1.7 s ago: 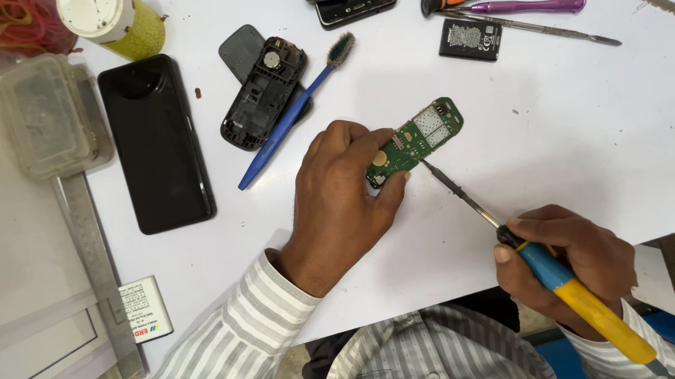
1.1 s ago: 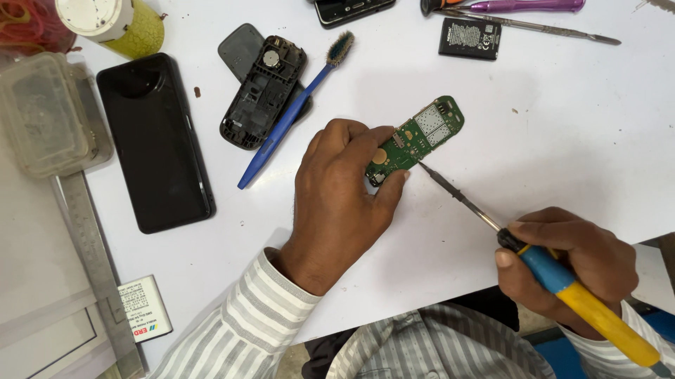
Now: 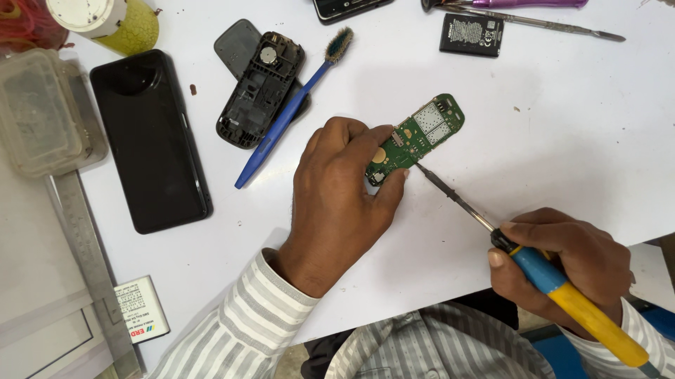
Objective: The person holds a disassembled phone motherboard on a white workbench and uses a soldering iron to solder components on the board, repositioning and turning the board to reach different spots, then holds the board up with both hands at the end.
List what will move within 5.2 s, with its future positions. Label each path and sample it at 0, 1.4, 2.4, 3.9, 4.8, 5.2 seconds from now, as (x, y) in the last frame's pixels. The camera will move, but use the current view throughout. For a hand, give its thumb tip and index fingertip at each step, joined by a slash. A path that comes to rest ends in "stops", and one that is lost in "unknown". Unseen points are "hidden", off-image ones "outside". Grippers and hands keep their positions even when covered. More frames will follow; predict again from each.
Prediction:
blue and yellow soldering iron: (537, 268) (531, 265) (525, 260) (546, 266) (536, 267) (536, 268)

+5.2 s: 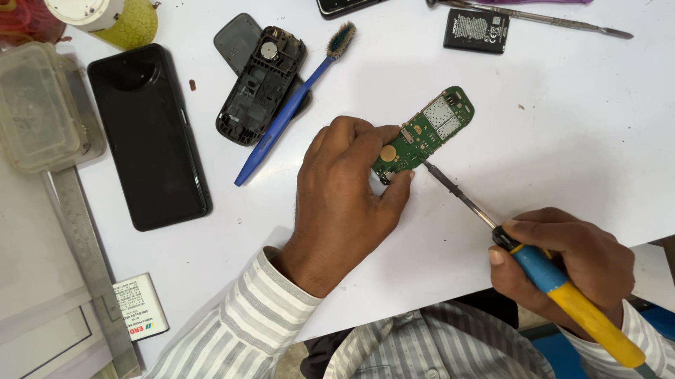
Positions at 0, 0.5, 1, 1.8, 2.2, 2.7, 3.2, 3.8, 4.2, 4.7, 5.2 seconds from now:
green phone circuit board: (424, 135) (424, 135) (423, 135) (432, 156) stops
blue and yellow soldering iron: (538, 267) (535, 271) (601, 250) (620, 248) (616, 245) (606, 240) stops
left hand: (402, 176)/(397, 132) (404, 175)/(396, 132) (382, 177)/(385, 124) (386, 190)/(411, 120) (421, 188)/(410, 119) (329, 111)/(294, 119) (283, 83)/(190, 74) (361, 113)/(298, 69) (442, 201)/(412, 136) (439, 215)/(419, 148) (423, 192)/(415, 156)
right hand: (489, 244)/(520, 223) (485, 256)/(515, 229) (546, 221)/(574, 211) (574, 217)/(594, 211) (575, 216)/(595, 208) (566, 213)/(586, 206) (553, 212)/(578, 207) stops

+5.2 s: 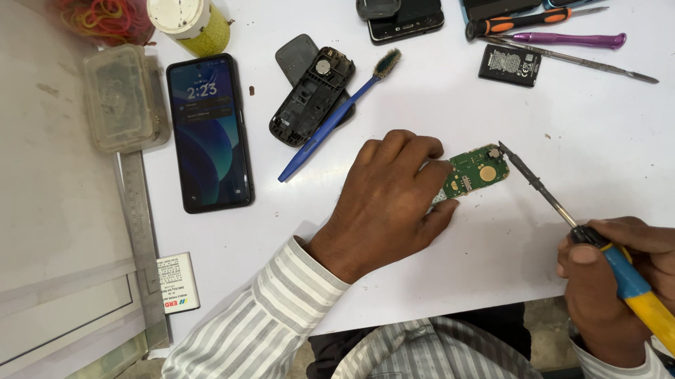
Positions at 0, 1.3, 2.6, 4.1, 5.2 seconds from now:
left hand: (448, 207)/(445, 172) (441, 202)/(437, 166) (439, 196)/(438, 165) (433, 189)/(439, 151) (434, 191)/(434, 151)

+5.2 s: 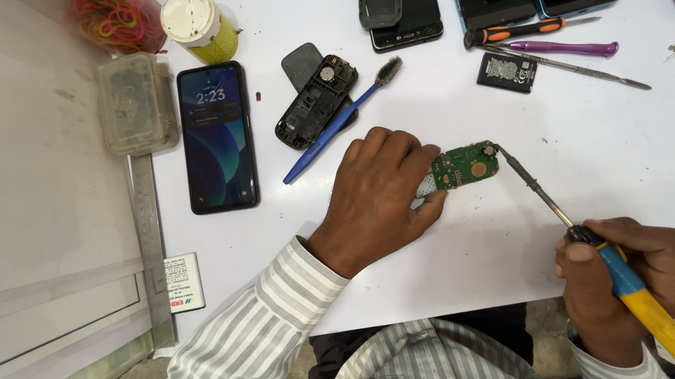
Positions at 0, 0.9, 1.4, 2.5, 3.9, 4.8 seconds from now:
blue and yellow soldering iron: (618, 271) (616, 277) (604, 289) (622, 291) (609, 291) (614, 286)
left hand: (435, 193)/(434, 155) (436, 194)/(433, 157) (436, 194)/(431, 157) (434, 192)/(429, 158) (436, 194)/(431, 158) (346, 111)/(255, 72)
right hand: (571, 237)/(595, 238) (566, 241)/(602, 244) (556, 254)/(583, 246) (572, 250)/(600, 250) (561, 256)/(586, 248) (565, 254)/(593, 251)

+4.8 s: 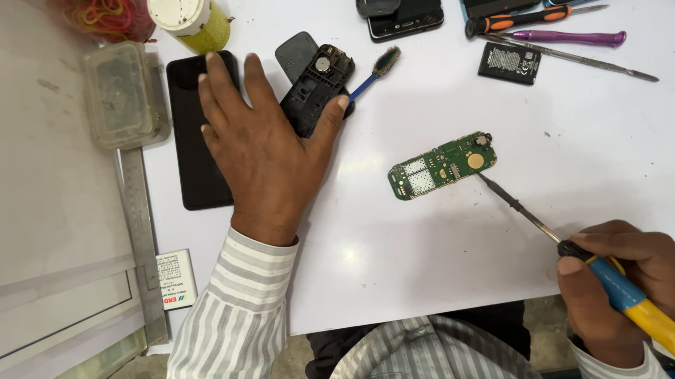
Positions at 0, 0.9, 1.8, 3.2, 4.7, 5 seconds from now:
blue and yellow soldering iron: (614, 283) (615, 283) (617, 282) (617, 284) (608, 282) (594, 282)
left hand: (343, 103)/(248, 62) (434, 161)/(390, 102) (440, 193)/(415, 145) (429, 191)/(419, 158) (433, 195)/(420, 161) (434, 196)/(423, 162)
right hand: (565, 251)/(593, 247) (566, 251)/(594, 247) (567, 247)/(600, 247) (568, 246)/(598, 241) (557, 247)/(584, 237) (545, 252)/(571, 238)

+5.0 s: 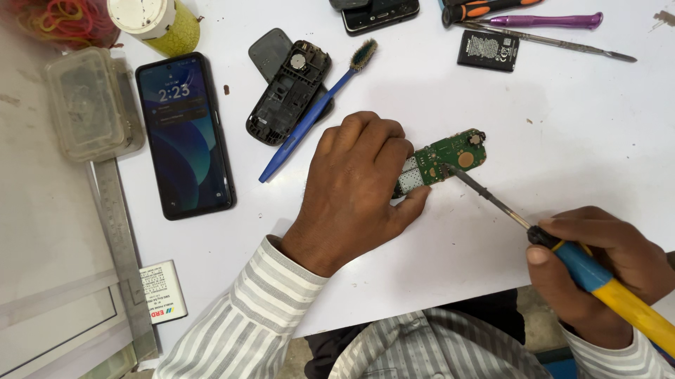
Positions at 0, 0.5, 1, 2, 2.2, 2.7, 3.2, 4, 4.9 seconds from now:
blue and yellow soldering iron: (582, 266) (581, 266) (584, 265) (595, 265) (596, 265) (596, 265) (599, 264) (599, 264) (610, 262)
left hand: (420, 190)/(407, 156) (421, 190)/(406, 157) (420, 190)/(406, 157) (425, 192)/(408, 148) (423, 190)/(410, 151) (419, 185)/(407, 154) (413, 181)/(406, 149) (413, 180)/(408, 123) (436, 194)/(443, 109)
right hand: (533, 239)/(558, 224) (530, 237)/(556, 223) (535, 236)/(564, 223) (548, 233)/(579, 221) (546, 233)/(576, 224) (546, 233)/(579, 220) (550, 233)/(583, 224) (549, 229)/(581, 225) (561, 228)/(592, 227)

